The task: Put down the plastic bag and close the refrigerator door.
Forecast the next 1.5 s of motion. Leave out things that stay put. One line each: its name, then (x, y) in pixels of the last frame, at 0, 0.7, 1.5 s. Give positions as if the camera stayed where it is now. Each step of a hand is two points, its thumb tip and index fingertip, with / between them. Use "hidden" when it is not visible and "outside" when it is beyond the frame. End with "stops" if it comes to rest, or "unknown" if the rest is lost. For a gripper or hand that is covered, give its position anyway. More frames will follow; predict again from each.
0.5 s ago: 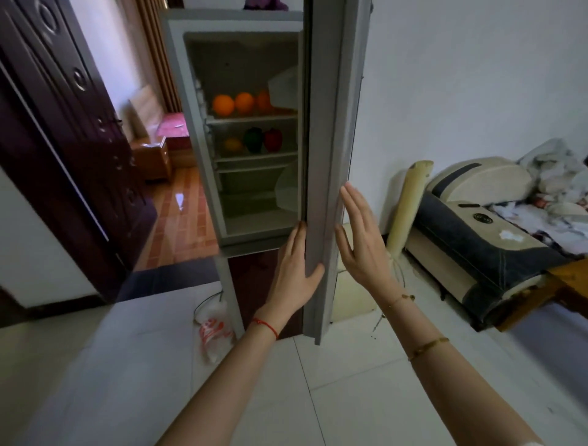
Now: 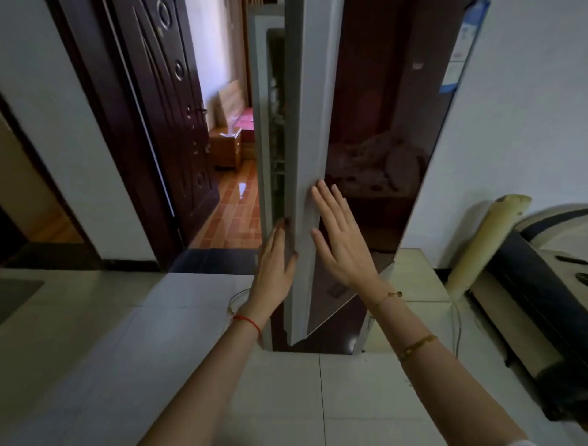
maroon upper refrigerator door: (377, 152) (338, 123) (326, 118)
left hand: (301, 252)/(287, 218) (251, 197)/(248, 179) (251, 174)/(246, 154)
right hand: (314, 226)/(320, 188) (266, 176)/(271, 149) (260, 156)/(266, 133)

